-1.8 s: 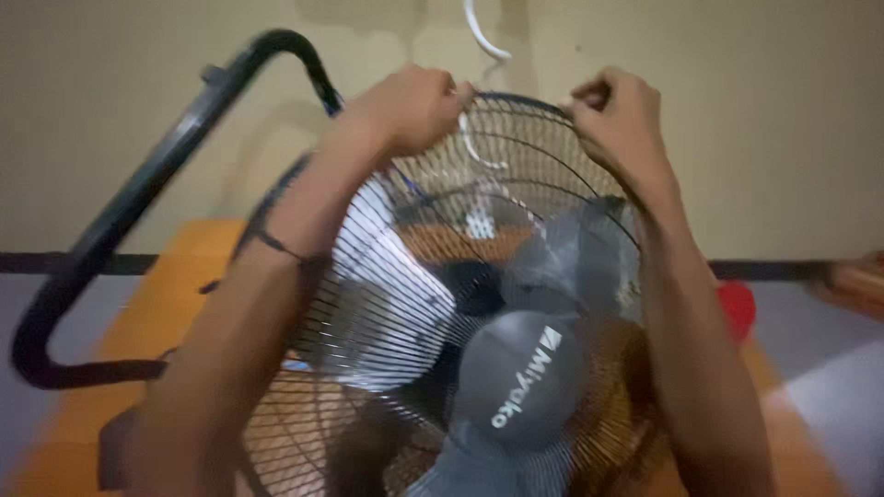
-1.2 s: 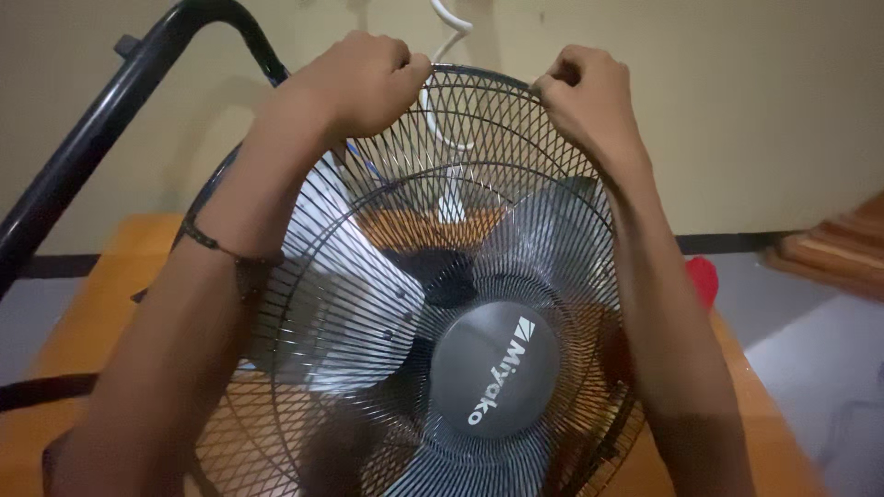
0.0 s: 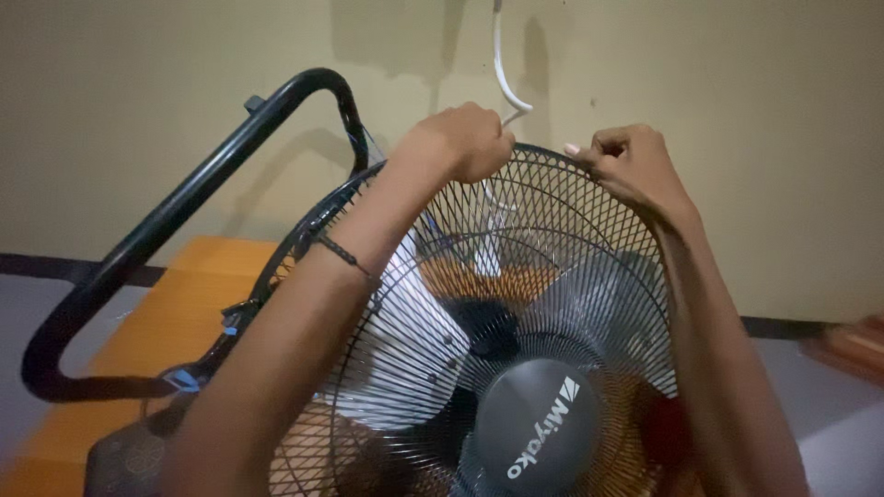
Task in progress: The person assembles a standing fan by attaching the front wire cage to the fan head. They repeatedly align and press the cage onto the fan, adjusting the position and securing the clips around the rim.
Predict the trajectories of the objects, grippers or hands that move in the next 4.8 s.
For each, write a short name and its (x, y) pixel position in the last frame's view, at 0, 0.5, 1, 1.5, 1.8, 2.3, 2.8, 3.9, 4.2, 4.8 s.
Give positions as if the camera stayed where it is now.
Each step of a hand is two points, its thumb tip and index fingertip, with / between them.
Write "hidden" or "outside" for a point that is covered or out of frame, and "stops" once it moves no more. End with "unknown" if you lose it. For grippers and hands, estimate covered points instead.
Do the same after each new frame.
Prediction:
black wire front fan cage with grey Miyako badge: (511, 393) (517, 390) (524, 392) (519, 389) (520, 389) (517, 385) (516, 385) (521, 382) (525, 381) (521, 369)
left hand: (503, 134)/(482, 146) (508, 128)/(485, 149) (510, 131)/(483, 151) (506, 134)/(480, 151) (505, 132)/(482, 149) (502, 130)/(478, 147) (500, 129)/(477, 148) (425, 69)/(392, 104) (400, 76)/(386, 107) (295, 154)/(286, 182)
right hand: (569, 150)/(595, 182) (571, 143)/(585, 172) (542, 124)/(567, 169) (545, 126)/(570, 164) (549, 129)/(575, 163) (606, 106)/(601, 136) (582, 132)/(584, 160) (573, 134)/(577, 162) (573, 137)/(580, 164) (604, 136)/(613, 136)

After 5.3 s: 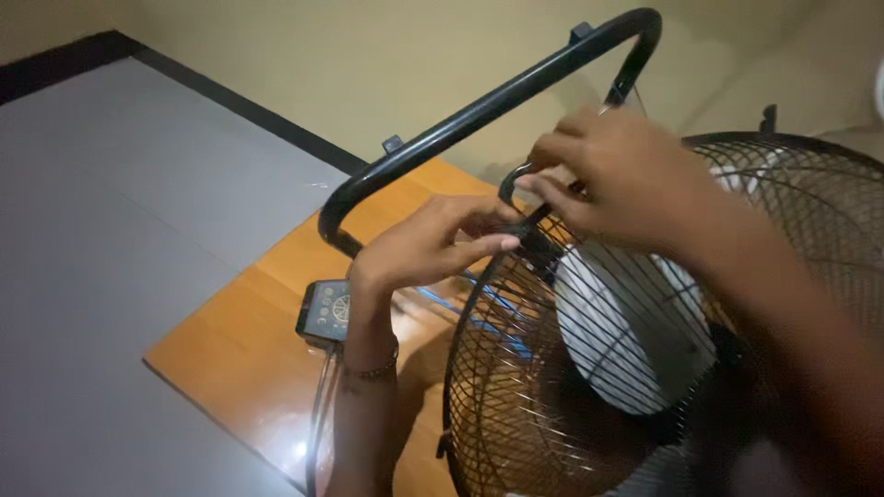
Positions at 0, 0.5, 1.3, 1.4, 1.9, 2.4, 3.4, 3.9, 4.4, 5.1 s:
black wire front fan cage with grey Miyako badge: (732, 393) (715, 381) (742, 410) (741, 411) (713, 434) (777, 439) (711, 440) (720, 439) (686, 427) (677, 371)
left hand: (512, 246)/(519, 228) (494, 248)/(511, 225) (486, 241)/(492, 222) (487, 240)/(489, 221) (467, 235)/(483, 211) (639, 247)/(635, 171) outside/(859, 161) outside outside outside
right hand: (527, 188)/(537, 166) (525, 229)/(525, 210) (522, 233)/(522, 221) (525, 232)/(523, 222) (520, 223)/(522, 213) (719, 213)/(775, 154) outside outside outside outside

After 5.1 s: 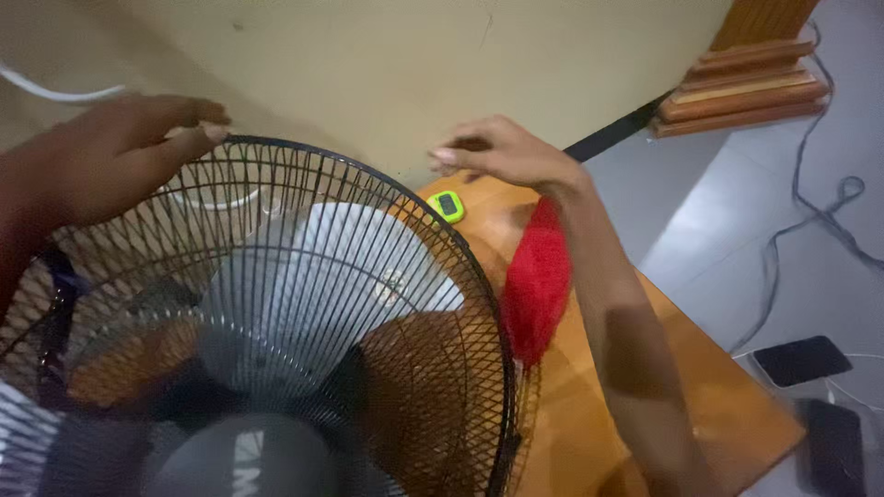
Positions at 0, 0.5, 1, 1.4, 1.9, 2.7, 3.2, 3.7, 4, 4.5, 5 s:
black wire front fan cage with grey Miyako badge: (242, 421) (258, 403) (257, 415) (270, 409) (268, 409) (269, 413) (287, 438) (301, 417) (275, 430) outside outside
left hand: (218, 135)/(209, 116) (228, 141)/(218, 138) (218, 128)/(211, 134) (234, 127)/(213, 108) (220, 146)/(169, 82) (212, 147)/(212, 134) (149, 108)/(152, 117) (36, 129)/(1, 141) outside outside outside
right hand: (438, 157)/(433, 154) (498, 252)/(466, 233) (487, 244)/(463, 226) (476, 227)/(458, 214) (458, 218)/(443, 199) (450, 209)/(437, 202) (171, 103)/(183, 100) (176, 128)/(197, 121) (84, 150)/(98, 131) outside outside

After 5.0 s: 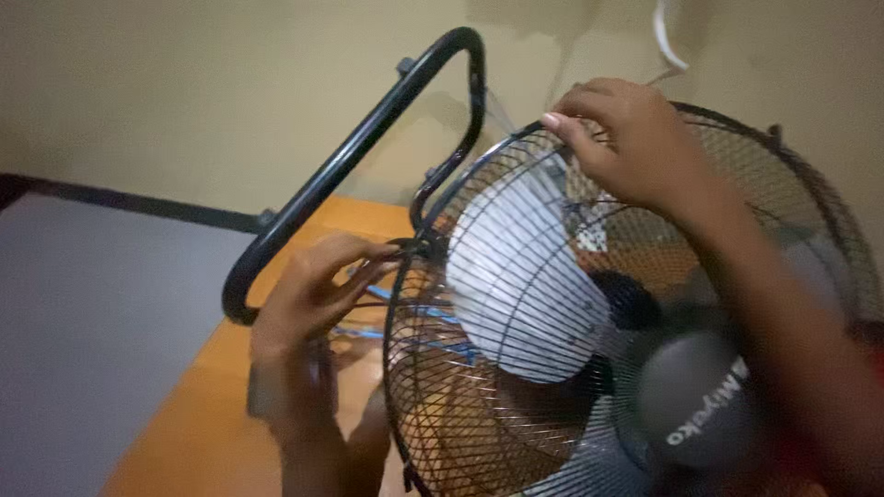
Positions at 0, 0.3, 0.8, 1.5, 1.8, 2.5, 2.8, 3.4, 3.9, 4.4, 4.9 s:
black wire front fan cage with grey Miyako badge: (670, 359) (686, 360) (683, 367) (715, 366) (709, 393) (734, 403) (835, 400) outside (831, 370) (681, 361) (681, 365)
left hand: (388, 270)/(390, 246) (421, 249)/(429, 217) (510, 262)/(484, 195) (519, 268)/(488, 186) (502, 239)/(472, 188) (521, 233)/(498, 195) (647, 239)/(600, 189) outside/(795, 167) outside/(800, 59) (590, 90)/(571, 74) (564, 86)/(535, 74)
right hand: (557, 127)/(562, 119) (708, 119)/(712, 101) outside outside outside outside outside outside outside outside outside

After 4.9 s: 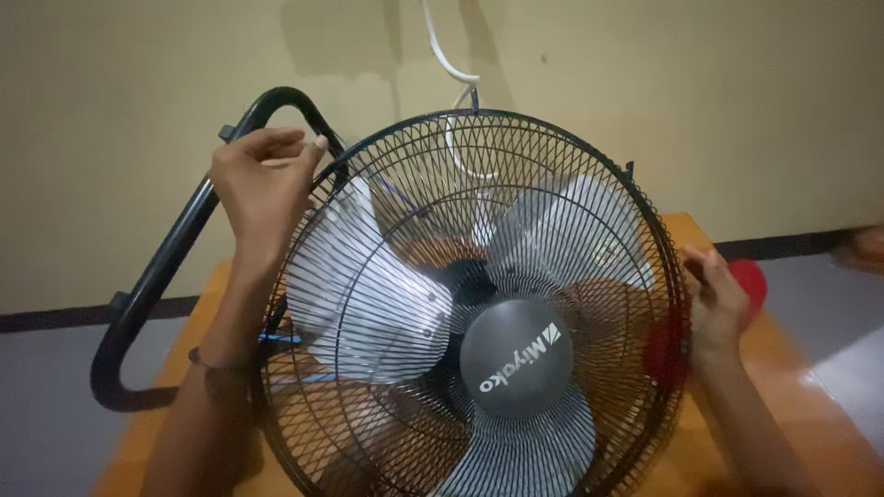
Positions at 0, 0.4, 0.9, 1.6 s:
left hand: (319, 141)/(300, 135) (297, 98)/(288, 119) (389, 123)/(369, 145) (432, 156)/(397, 128)
right hand: (716, 254)/(689, 248) (694, 251)/(674, 245) (679, 257)/(665, 254) (683, 243)/(681, 270)

